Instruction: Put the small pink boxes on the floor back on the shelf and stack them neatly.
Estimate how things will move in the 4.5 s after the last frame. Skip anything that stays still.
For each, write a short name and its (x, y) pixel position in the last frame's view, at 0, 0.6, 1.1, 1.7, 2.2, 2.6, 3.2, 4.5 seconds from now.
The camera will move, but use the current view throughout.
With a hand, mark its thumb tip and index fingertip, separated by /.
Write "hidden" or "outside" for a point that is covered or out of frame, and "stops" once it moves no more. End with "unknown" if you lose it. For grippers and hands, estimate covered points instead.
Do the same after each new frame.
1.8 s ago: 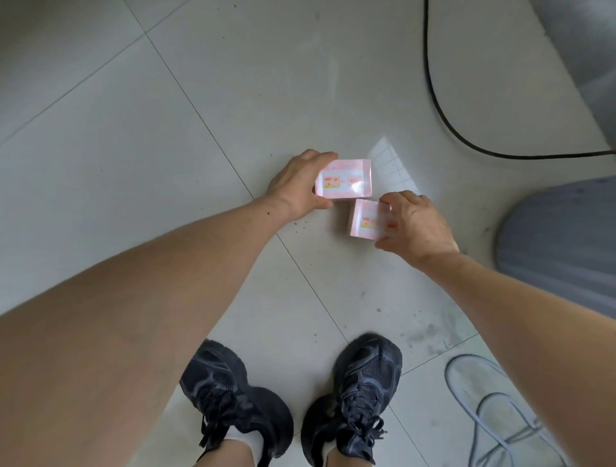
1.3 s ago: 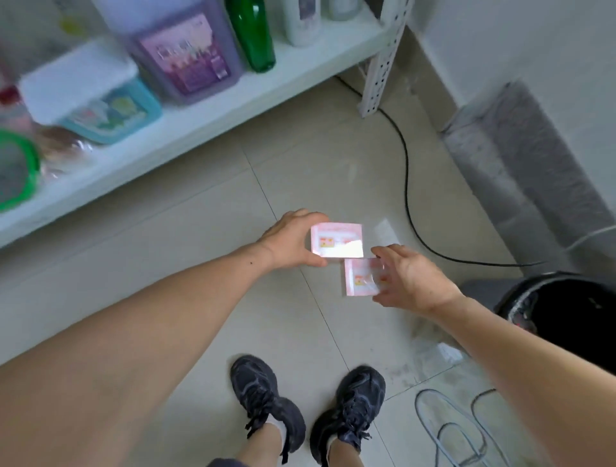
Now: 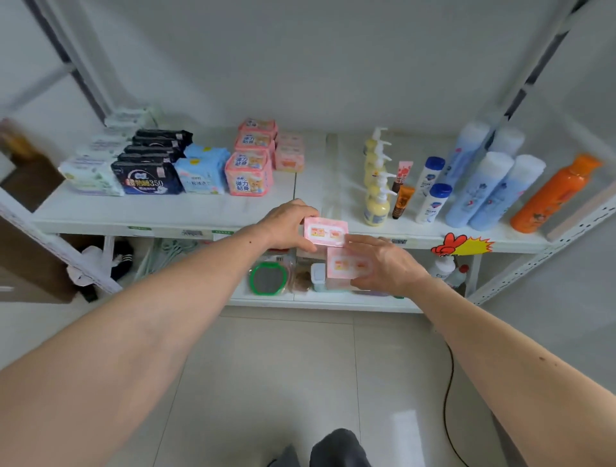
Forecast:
small pink box: (325, 232) (305, 179) (308, 182) (295, 168) (284, 159) (283, 156) (283, 154) hidden
small pink box: (349, 264) (324, 195) (321, 192) (304, 183) (288, 172) (279, 169) (277, 168) (290, 167)
left hand: (315, 252)/(317, 223) (297, 191)/(301, 169) (300, 190)/(304, 180) (284, 165)/(290, 157) (271, 154)/(274, 146) (270, 156)/(274, 149) (267, 160)/(270, 152) (305, 157)/(289, 142)
right hand: (352, 281)/(342, 243) (329, 210)/(318, 187) (325, 206)/(318, 182) (308, 195)/(304, 169) (292, 191)/(285, 166) (287, 190)/(279, 171) (285, 187)/(280, 160) (286, 129)/(284, 136)

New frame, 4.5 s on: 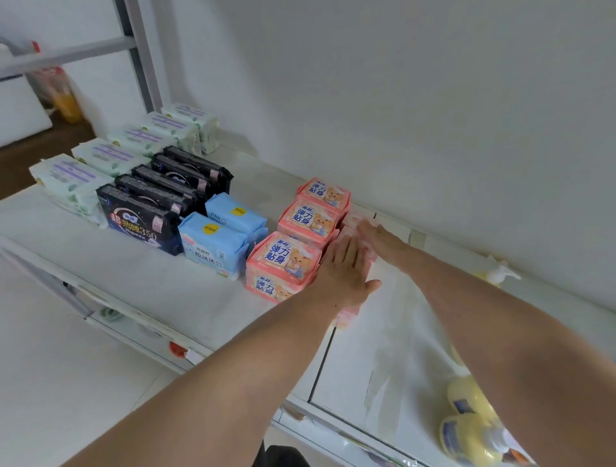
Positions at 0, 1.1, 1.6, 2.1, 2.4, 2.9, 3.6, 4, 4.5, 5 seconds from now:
left hand: (377, 274)/(361, 238) (383, 276)/(370, 245) (384, 284)/(369, 248) (387, 285)/(372, 249) (387, 285)/(373, 250) (395, 291)/(379, 251) (385, 290)/(374, 253) (389, 289)/(376, 251) (386, 273)/(375, 243) (384, 271)/(372, 239)
right hand: (364, 221)/(356, 223) (368, 224)/(368, 227) (378, 229)/(372, 226) (382, 231)/(378, 236) (383, 231)/(376, 235) (382, 231)/(378, 239) (382, 231)/(376, 238) (392, 225)/(382, 232) (394, 223)/(382, 236) (409, 224)/(407, 234)

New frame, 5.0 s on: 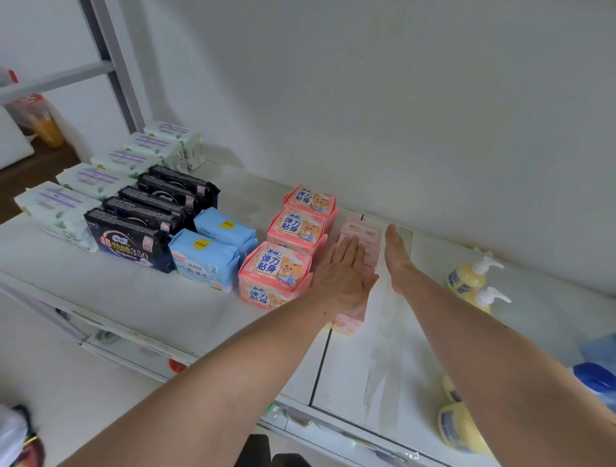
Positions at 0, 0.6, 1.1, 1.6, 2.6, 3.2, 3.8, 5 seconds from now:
left hand: (373, 271)/(359, 241) (299, 233)/(290, 204) (299, 267)/(289, 234) (297, 261)/(287, 230) (301, 253)/(293, 229) (304, 247)/(300, 222) (322, 248)/(311, 223) (338, 300)/(344, 269)
right hand: (393, 224)/(393, 233) (374, 219)/(369, 229) (307, 207)/(313, 212) (298, 219)/(304, 241) (314, 208)/(315, 216) (289, 195)/(298, 206) (331, 191)/(336, 201) (331, 215)/(340, 228)

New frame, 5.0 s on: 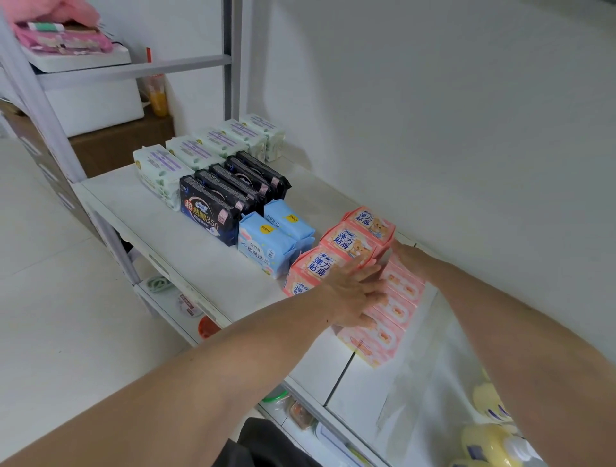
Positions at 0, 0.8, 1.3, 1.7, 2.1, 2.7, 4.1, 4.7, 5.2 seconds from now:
left hand: (376, 317)/(388, 290) (283, 255)/(287, 210) (261, 241)/(280, 210) (262, 247)/(277, 213) (262, 247)/(273, 207) (201, 218)/(217, 171) (215, 210)/(228, 170) (202, 161)/(214, 142) (207, 160)/(221, 145)
right hand: (388, 236)/(391, 251) (293, 197)/(303, 195) (283, 213)/(290, 221) (279, 215)/(286, 223) (286, 207)/(292, 214) (255, 157)/(279, 155) (250, 153)/(273, 160) (248, 161)/(260, 183) (248, 161)/(274, 177)

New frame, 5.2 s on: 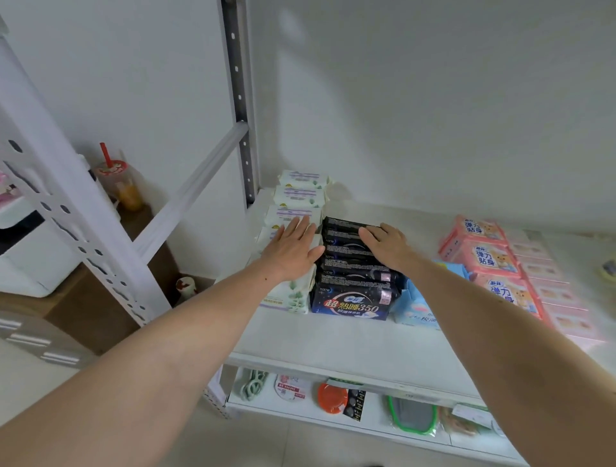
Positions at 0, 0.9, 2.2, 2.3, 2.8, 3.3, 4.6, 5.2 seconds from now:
left hand: (320, 245)/(311, 222) (326, 247)/(317, 225) (437, 275)/(427, 243) (446, 286)/(437, 253) (469, 313)/(458, 270) (495, 319)/(488, 264) (505, 324)/(496, 275) (565, 337)/(547, 283)
right hand: (361, 226)/(366, 227) (356, 233)/(369, 227) (504, 244)/(501, 242) (507, 255)/(503, 249) (512, 282)/(504, 260) (502, 236)/(500, 228) (473, 237)/(467, 238) (534, 248)/(531, 238)

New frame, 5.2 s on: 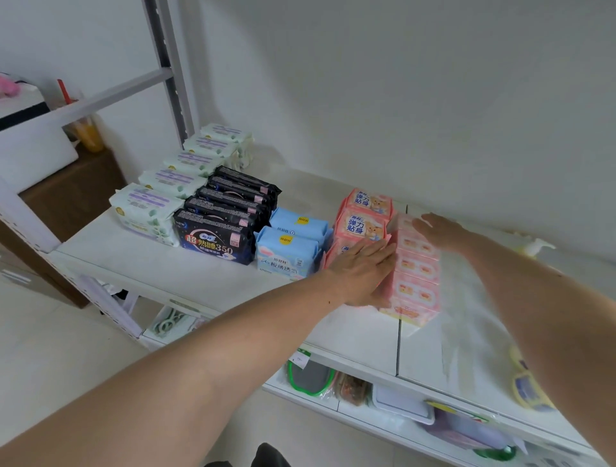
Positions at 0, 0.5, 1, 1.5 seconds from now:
left hand: (390, 299)/(393, 249) (389, 312)/(383, 288) (383, 309)/(386, 290) (393, 301)/(405, 264)
right hand: (413, 222)/(423, 217) (409, 228)/(408, 235) (410, 233)/(409, 241) (408, 238)/(404, 227)

